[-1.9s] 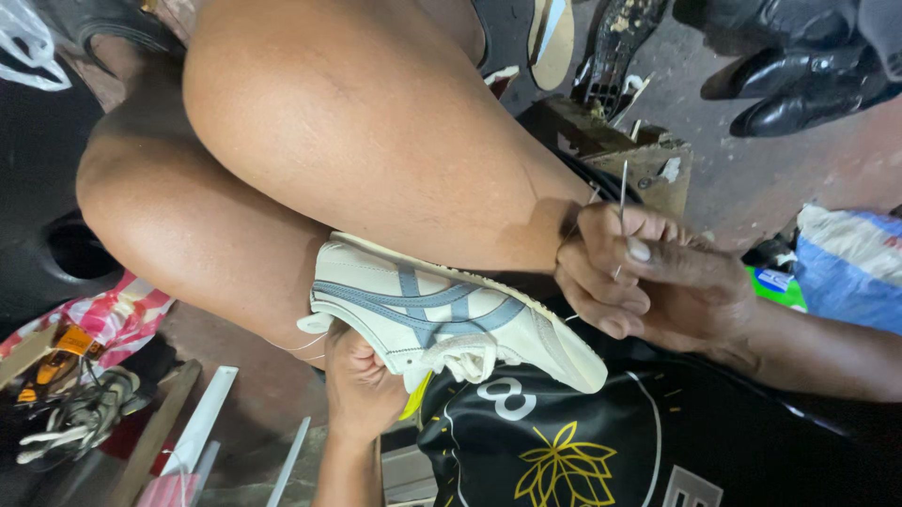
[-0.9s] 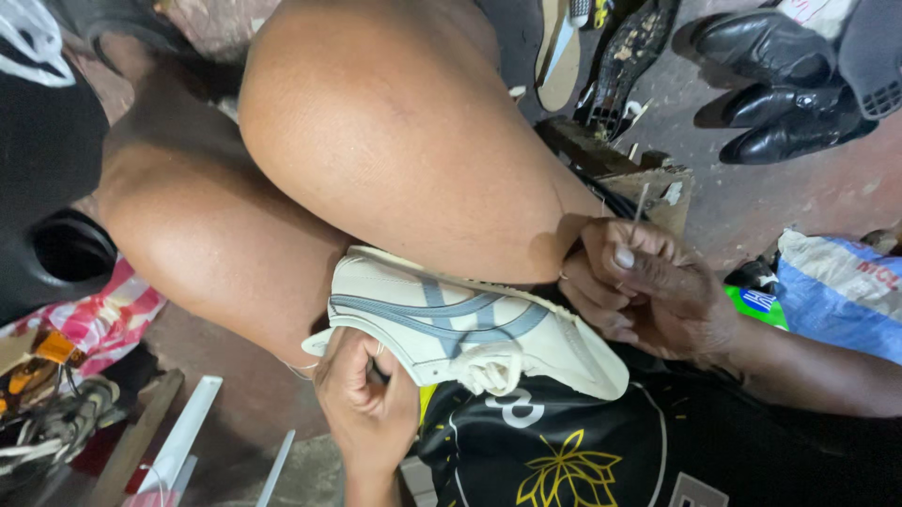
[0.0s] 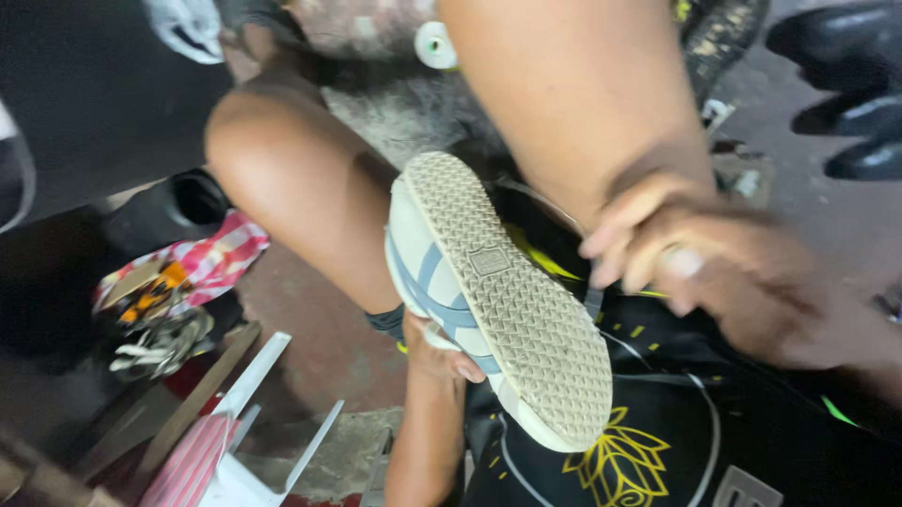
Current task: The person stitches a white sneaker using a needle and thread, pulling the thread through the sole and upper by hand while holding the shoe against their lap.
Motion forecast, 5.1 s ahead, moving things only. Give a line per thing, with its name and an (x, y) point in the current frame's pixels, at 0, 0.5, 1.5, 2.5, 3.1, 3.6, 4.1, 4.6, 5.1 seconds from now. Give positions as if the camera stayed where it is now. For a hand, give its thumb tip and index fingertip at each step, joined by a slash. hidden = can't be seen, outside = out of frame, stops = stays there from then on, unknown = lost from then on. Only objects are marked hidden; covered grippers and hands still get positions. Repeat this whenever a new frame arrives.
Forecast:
white sneaker with blue stripes: (493, 296) (489, 292) (472, 260) (493, 245) (491, 243) (490, 247) (478, 238) (457, 227) (482, 238)
brass-handled stitching needle (awl): (679, 262) (619, 290) (559, 323) (605, 261) (591, 254) (652, 237) (716, 219) stops
white thread: (543, 197) (535, 258) hidden hidden hidden hidden (464, 277) (425, 295) (379, 301)
left hand: (499, 352)/(481, 264) (492, 343)/(468, 239) (479, 339)/(433, 223) (563, 301)/(543, 266) (571, 286)/(554, 255) (561, 292)/(543, 263) (436, 303)/(471, 272) (395, 303)/(422, 312) (337, 305)/(329, 292)
right hand: (685, 260)/(649, 269) (664, 307)/(622, 280) (614, 373)/(562, 331) (644, 304)/(596, 264) (624, 279)/(599, 259) (632, 273)/(622, 265) (550, 337)/(493, 317) (512, 317)/(462, 303) (558, 335)/(534, 321)

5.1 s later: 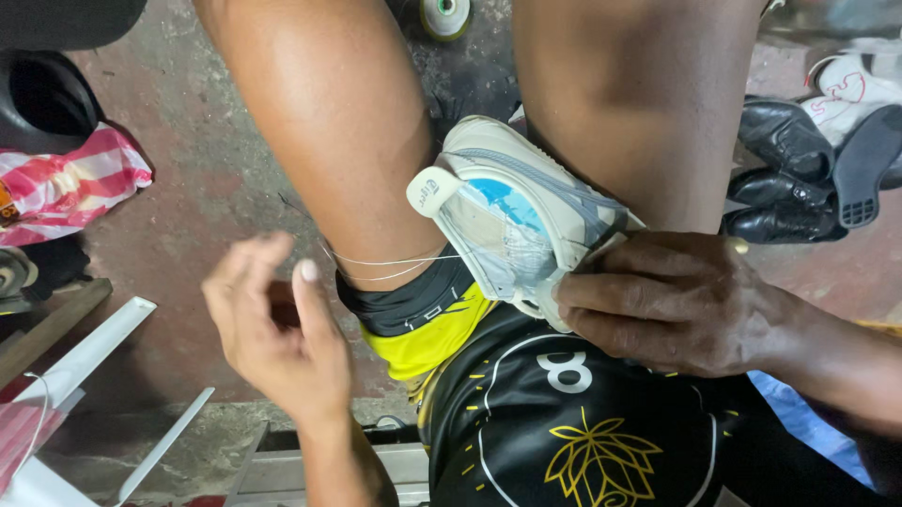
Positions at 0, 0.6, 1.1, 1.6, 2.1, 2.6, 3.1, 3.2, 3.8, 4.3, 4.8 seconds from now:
white sneaker with blue stripes: (524, 214) (550, 216) (530, 220) (511, 239) (496, 246) (497, 246) (493, 239) (494, 238) (501, 247) (531, 236) (571, 198)
brass-handled stitching needle (awl): (736, 246) (736, 246) (736, 246) (631, 265) (606, 268) (619, 262) (606, 252) (606, 252) (632, 251) (648, 256) (663, 262)
white thread: (388, 263) (401, 248) hidden hidden hidden hidden hidden hidden hidden (660, 235) (711, 253)
left hand: (331, 259)/(323, 240) (504, 300)/(506, 296) (542, 275)/(551, 249) (509, 268)/(502, 219) (500, 275)/(495, 238) (498, 278)/(500, 237) (506, 265)/(503, 237) (507, 265)/(504, 237) (498, 281)/(499, 235) (493, 256)/(503, 243) (714, 267)/(716, 237)
right hand: (587, 330)/(574, 312) (595, 357)/(588, 337) (607, 320)/(594, 282) (681, 282)/(655, 263) (678, 290)/(630, 256) (674, 283)/(632, 249) (660, 287)/(639, 236) (659, 286)/(640, 234) (648, 276)/(666, 252) (678, 247)/(738, 238) (696, 282)/(741, 257)

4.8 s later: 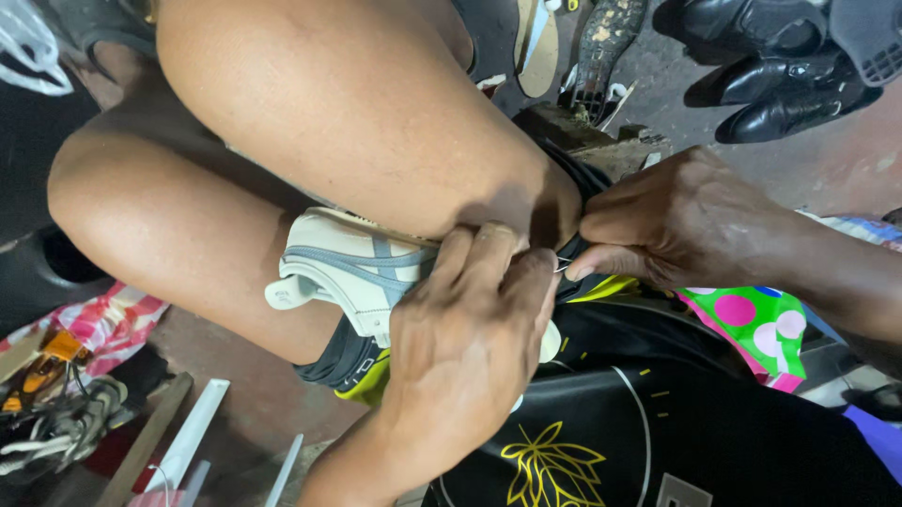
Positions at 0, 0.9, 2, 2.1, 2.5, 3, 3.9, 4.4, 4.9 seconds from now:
white sneaker with blue stripes: (381, 275) (406, 294) (403, 327) (402, 327) (402, 329) (376, 309) (370, 287) (413, 283) (422, 294)
brass-handled stitching needle (awl): (564, 262) (549, 372) hidden hidden (666, 306) hidden hidden (561, 324) (554, 298)
white thread: (561, 265) (462, 378) (447, 433) (447, 434) (548, 361) (510, 393) (526, 359) (507, 343) (556, 291)
left hand: (547, 288)/(537, 260) (448, 420)/(441, 391) (406, 481)/(415, 464) (407, 481)/(416, 465) (405, 477)/(415, 464) (493, 419)/(465, 345) (514, 367)/(417, 230) (405, 358)/(376, 327) (372, 319)/(351, 296)
right hand: (579, 285)/(631, 239) (509, 344)/(500, 325) (544, 326)/(541, 301) (558, 331)/(560, 320) (594, 350)/(590, 345) (546, 410)/(537, 393) (610, 298)/(547, 258) (556, 376)/(497, 293) (528, 367)/(489, 284)

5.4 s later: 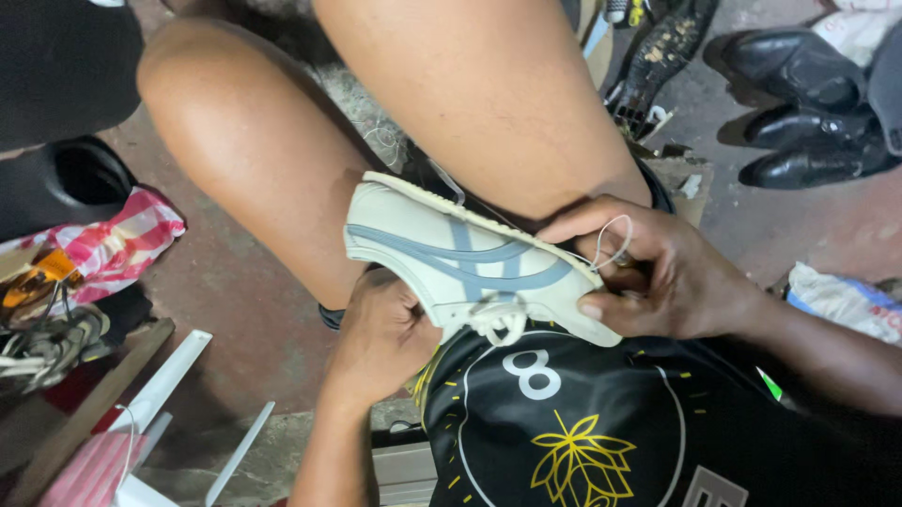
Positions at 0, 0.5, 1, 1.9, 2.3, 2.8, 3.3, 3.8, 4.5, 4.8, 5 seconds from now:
white sneaker with blue stripes: (472, 261) (466, 270) (470, 260) (467, 269) (470, 264) (473, 271) (473, 263) (469, 262) (463, 270) (458, 270) (455, 271)
brass-handled stitching needle (awl): (620, 261) (617, 271) (613, 272) (604, 275) (610, 272) (602, 267) (599, 265) (592, 269) (601, 254) (606, 246) (657, 231)
white thread: (612, 242) (610, 254) (359, 292) (565, 269) (576, 272) (577, 271) (551, 283) (558, 276) (567, 268) (578, 274) (593, 269)
left hand: (442, 307)/(457, 291) (447, 314)/(464, 301) (323, 291)/(307, 317) (427, 304)/(432, 291) (430, 295)/(439, 276) (387, 299)/(377, 321) (423, 297)/(412, 271) (440, 307)/(453, 280) (450, 308)/(450, 276) (449, 308)/(449, 291) (444, 305)/(424, 302)
right hand: (579, 314)/(547, 250) (572, 327)/(541, 252) (567, 322)/(546, 245) (561, 327)/(538, 247) (564, 326)/(538, 243) (572, 316)/(547, 244) (573, 308)/(555, 235) (561, 320)/(538, 242) (593, 260)/(560, 242) (600, 272)/(615, 268) (646, 275)/(660, 264)

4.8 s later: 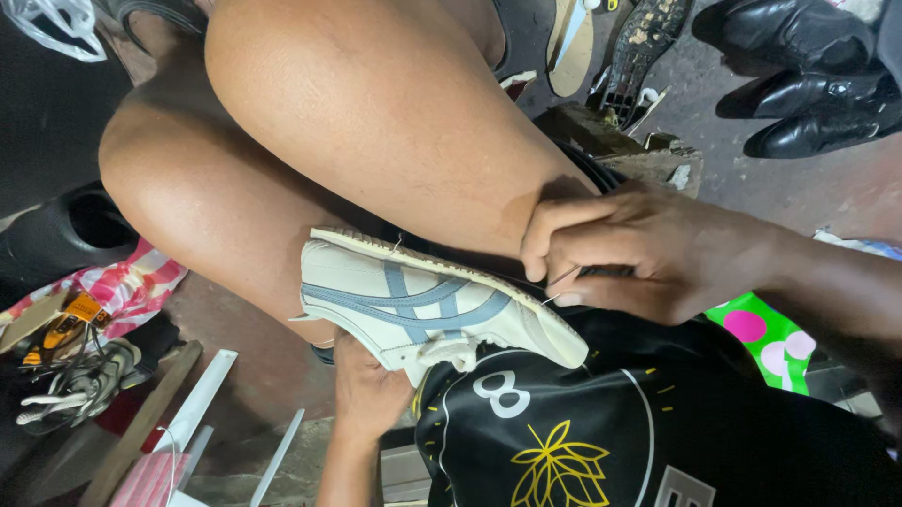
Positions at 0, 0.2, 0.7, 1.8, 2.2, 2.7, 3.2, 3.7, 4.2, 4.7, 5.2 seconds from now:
white sneaker with blue stripes: (437, 303) (436, 302) (438, 305) (418, 314) (394, 319) (409, 303) (395, 302) (400, 289) (400, 279) (424, 274) (417, 275)
brass-handled stitching needle (awl): (567, 275) (618, 252) (617, 203) (513, 299) (553, 262) (495, 309) (437, 357) (378, 405) (418, 363) (459, 347) (474, 336)
white thread: (550, 299) (565, 292) (511, 258) (486, 348) (491, 311) (462, 304) hidden hidden hidden hidden hidden
left hand: (432, 342)/(431, 325) (429, 337)/(408, 337) (432, 349)/(431, 315) (431, 406)/(429, 308) (360, 385)/(379, 285) (374, 372)/(385, 250) (369, 378)/(375, 246) (379, 374)/(389, 241) (421, 364)/(394, 243) (433, 376)/(408, 247) (440, 366)/(404, 256)
right hand: (563, 302)/(579, 295) (612, 298)/(624, 286) (632, 230)/(622, 255) (514, 332)/(530, 343) (531, 286)/(535, 296) (485, 253)/(487, 255) (481, 332)/(441, 313) (454, 394)/(397, 380) (498, 371)/(432, 349) (543, 360)/(469, 348) (550, 361)/(478, 329)

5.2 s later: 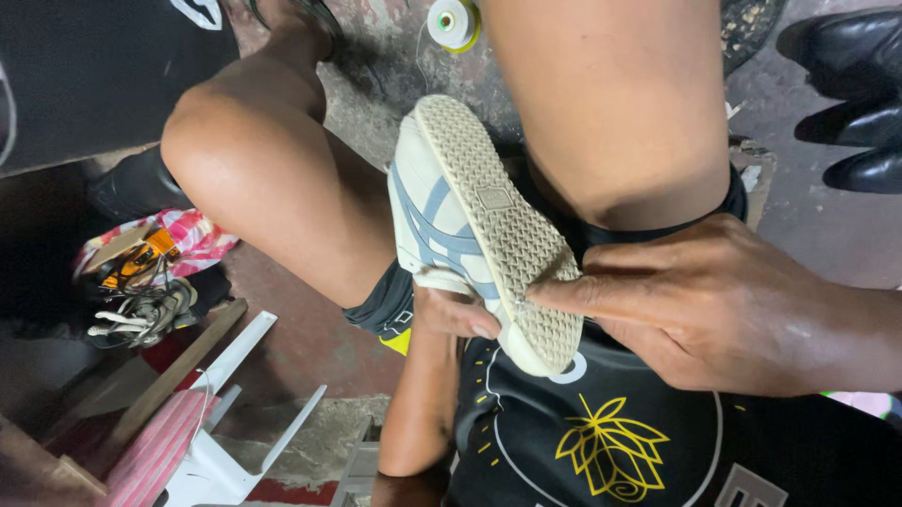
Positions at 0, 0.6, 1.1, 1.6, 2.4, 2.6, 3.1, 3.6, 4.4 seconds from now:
white sneaker with blue stripes: (482, 237) (482, 241) (477, 243) (476, 240) (459, 214) (476, 220) (477, 208) (480, 205) (500, 242)
brass-handled stitching needle (awl): (543, 286) (577, 258) (557, 263) (574, 242) (610, 197) (610, 197) (610, 197) (610, 197) (615, 246)
white thread: hidden hidden hidden hidden hidden (377, 275) (330, 281) (337, 263) hidden
left hand: (492, 326)/(469, 219) (560, 312)/(533, 265) (569, 305)/(548, 276) (567, 299)/(559, 268) (449, 275)/(470, 270) (326, 291)/(350, 283) (476, 266)/(463, 232) (475, 269)/(470, 250) (487, 275)/(501, 251)
right hand: (610, 332)/(542, 289) (647, 292)/(582, 258) (607, 285)/(581, 270) (605, 292)/(587, 260) (542, 315)/(486, 310) (570, 301)/(535, 291) (561, 294)/(543, 294) (558, 298)/(539, 296) (630, 272)/(620, 235)

